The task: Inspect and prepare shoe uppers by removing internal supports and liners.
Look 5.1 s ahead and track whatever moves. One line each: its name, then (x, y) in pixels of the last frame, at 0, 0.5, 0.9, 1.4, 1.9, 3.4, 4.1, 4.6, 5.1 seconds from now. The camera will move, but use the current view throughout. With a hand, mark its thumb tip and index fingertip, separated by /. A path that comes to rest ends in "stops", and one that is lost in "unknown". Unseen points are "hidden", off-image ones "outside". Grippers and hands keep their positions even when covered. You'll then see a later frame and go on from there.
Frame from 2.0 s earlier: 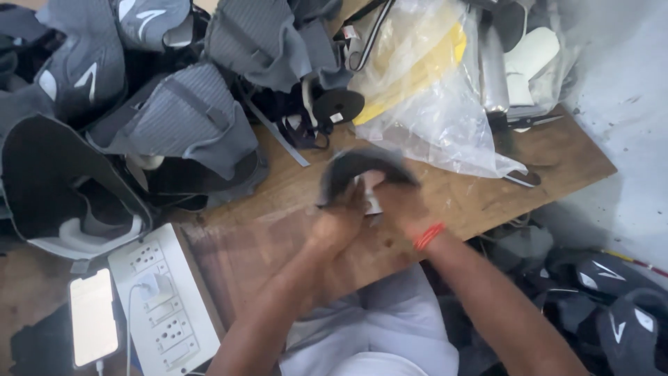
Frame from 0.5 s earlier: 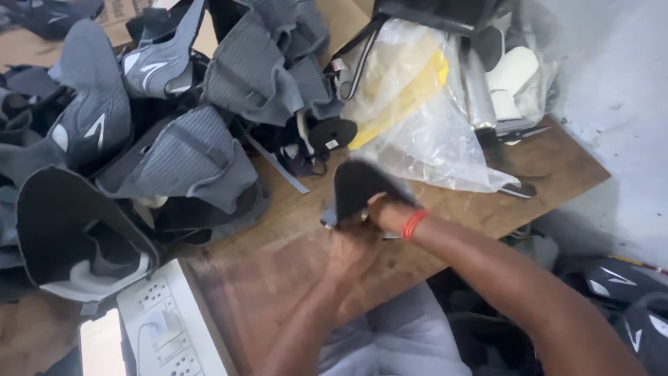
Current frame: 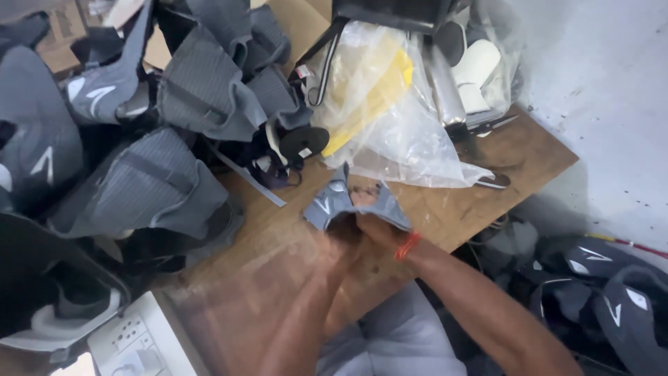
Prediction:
grey knit shoe upper with white logo: (353, 205) (355, 204) (358, 204) (346, 210) (348, 215) (357, 229) (366, 201) (333, 197) (330, 211)
left hand: (371, 233)/(368, 224) (366, 239)/(362, 222) (336, 210)/(339, 202) (331, 228)/(336, 214) (366, 215)/(334, 179) (345, 203)/(357, 195) (386, 206)/(390, 199) (342, 214)/(346, 200) (339, 218)/(346, 194)
right hand: (357, 211)/(349, 204) (360, 227)/(351, 219) (358, 230)/(347, 208) (361, 235)/(351, 208) (369, 242)/(369, 237) (371, 241)/(361, 218) (376, 218)/(375, 205) (358, 215)/(357, 202) (367, 217)/(357, 198)

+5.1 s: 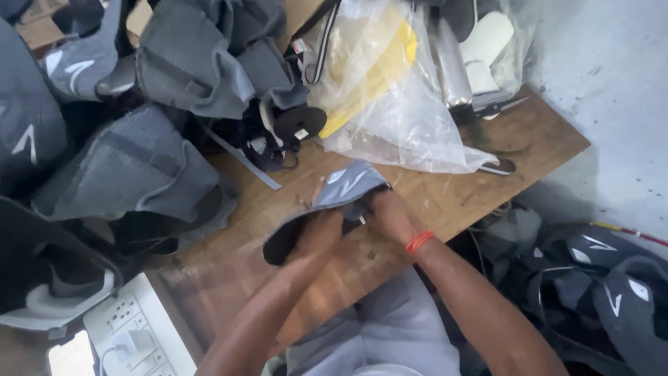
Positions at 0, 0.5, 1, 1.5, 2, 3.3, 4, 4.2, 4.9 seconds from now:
grey knit shoe upper with white logo: (329, 204) (330, 195) (328, 196) (318, 193) (325, 211) (339, 191) (373, 190) (372, 198) (373, 189)
left hand: (338, 212)/(345, 187) (346, 207)/(354, 178) (348, 198)/(345, 176) (335, 196)/(343, 184) (325, 228)/(328, 198) (343, 208)/(323, 182) (336, 205)/(336, 190) (334, 210)/(335, 191) (335, 227)/(339, 205)
right hand: (366, 210)/(357, 192) (367, 206)/(360, 192) (362, 197)/(355, 187) (353, 208)/(346, 200) (348, 239)/(351, 216) (355, 238)/(358, 226) (347, 196)/(348, 190) (355, 204)/(347, 188) (362, 198)/(351, 190)

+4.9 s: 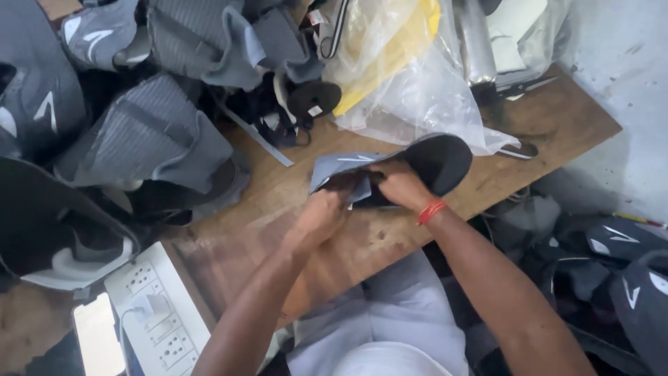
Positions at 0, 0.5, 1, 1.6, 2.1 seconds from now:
grey knit shoe upper with white logo: (388, 169) (393, 173) (394, 179) (393, 184) (394, 184)
left hand: (347, 206)/(353, 184) (348, 201)/(354, 186) (343, 214)/(352, 201) (345, 221)/(358, 196) (373, 235)/(368, 194)
right hand: (377, 178)/(366, 169) (394, 184)/(383, 170) (384, 180)/(382, 168) (387, 208)/(377, 191) (382, 225)/(376, 205)

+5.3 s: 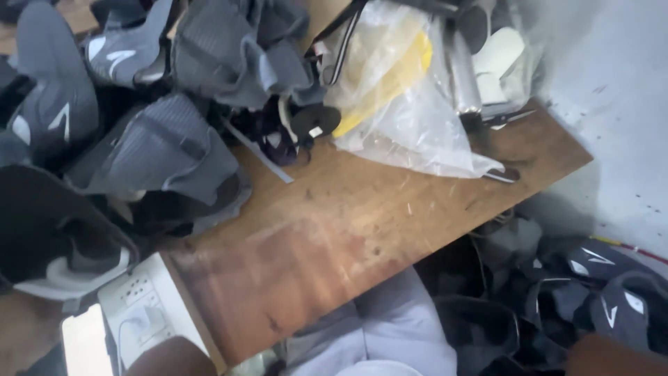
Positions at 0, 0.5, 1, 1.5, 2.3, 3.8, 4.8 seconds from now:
grey knit shoe upper with white logo: (224, 61) (224, 61) (224, 61) (239, 65) (398, 257) (345, 186) (350, 187)
left hand: (318, 231)/(329, 221) (284, 140)/(301, 120) (198, 58)/(212, 22) (226, 103)/(206, 81) (369, 255)/(384, 227) (339, 218)/(343, 197) (363, 225)/(355, 195)

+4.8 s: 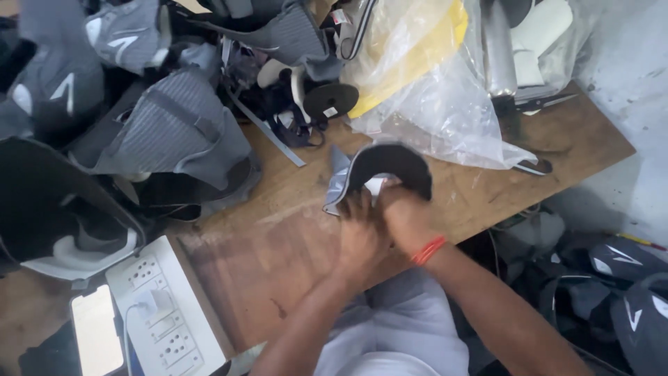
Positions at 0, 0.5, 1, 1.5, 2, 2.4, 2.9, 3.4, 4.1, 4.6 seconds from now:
grey knit shoe upper with white logo: (378, 175) (390, 149) (387, 156) (389, 172) (379, 181) (391, 172) (369, 158) (360, 185) (381, 162) (375, 171)
left hand: (388, 217)/(382, 184) (388, 221)/(379, 194) (387, 223)/(382, 199) (387, 203)/(388, 182) (385, 208)/(383, 182) (381, 211)/(376, 198) (353, 185)/(356, 178) (348, 234)/(352, 201) (379, 170)/(381, 163) (367, 193)/(371, 178)
right hand: (378, 202)/(377, 194) (384, 179)/(389, 176) (380, 188)/(388, 181) (391, 189)/(389, 185) (391, 190)/(381, 175) (386, 197)/(378, 188) (391, 225)/(377, 197) (378, 209)/(370, 197) (397, 202)/(393, 184) (393, 201)/(389, 190)

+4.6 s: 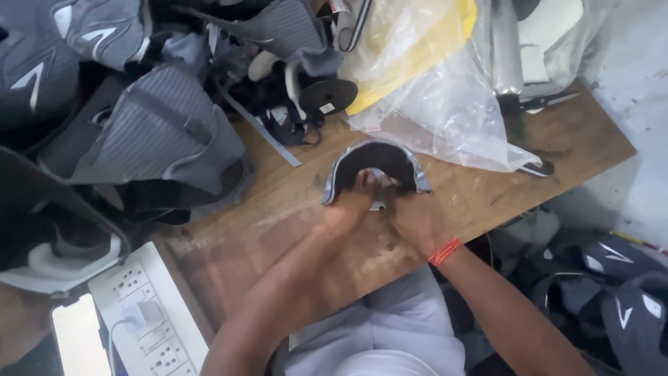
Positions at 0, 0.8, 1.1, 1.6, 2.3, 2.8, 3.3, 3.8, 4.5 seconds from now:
grey knit shoe upper with white logo: (374, 169) (380, 182) (383, 174) (387, 174) (355, 172) (343, 196) (345, 190) (350, 190) (346, 195)
left hand: (365, 192)/(369, 176) (368, 211)/(376, 190) (373, 229)/(373, 230) (375, 223)/(373, 224) (363, 194)/(365, 184) (339, 204)/(347, 178) (367, 194)/(371, 173) (359, 201)/(361, 176) (352, 214)/(352, 191)
right hand: (393, 203)/(388, 190) (396, 213)/(384, 181) (394, 199)/(385, 179) (398, 205)/(392, 186) (371, 203)/(369, 190) (373, 199)/(366, 180) (382, 198)/(379, 189) (387, 217)/(379, 198) (380, 239)/(375, 212)

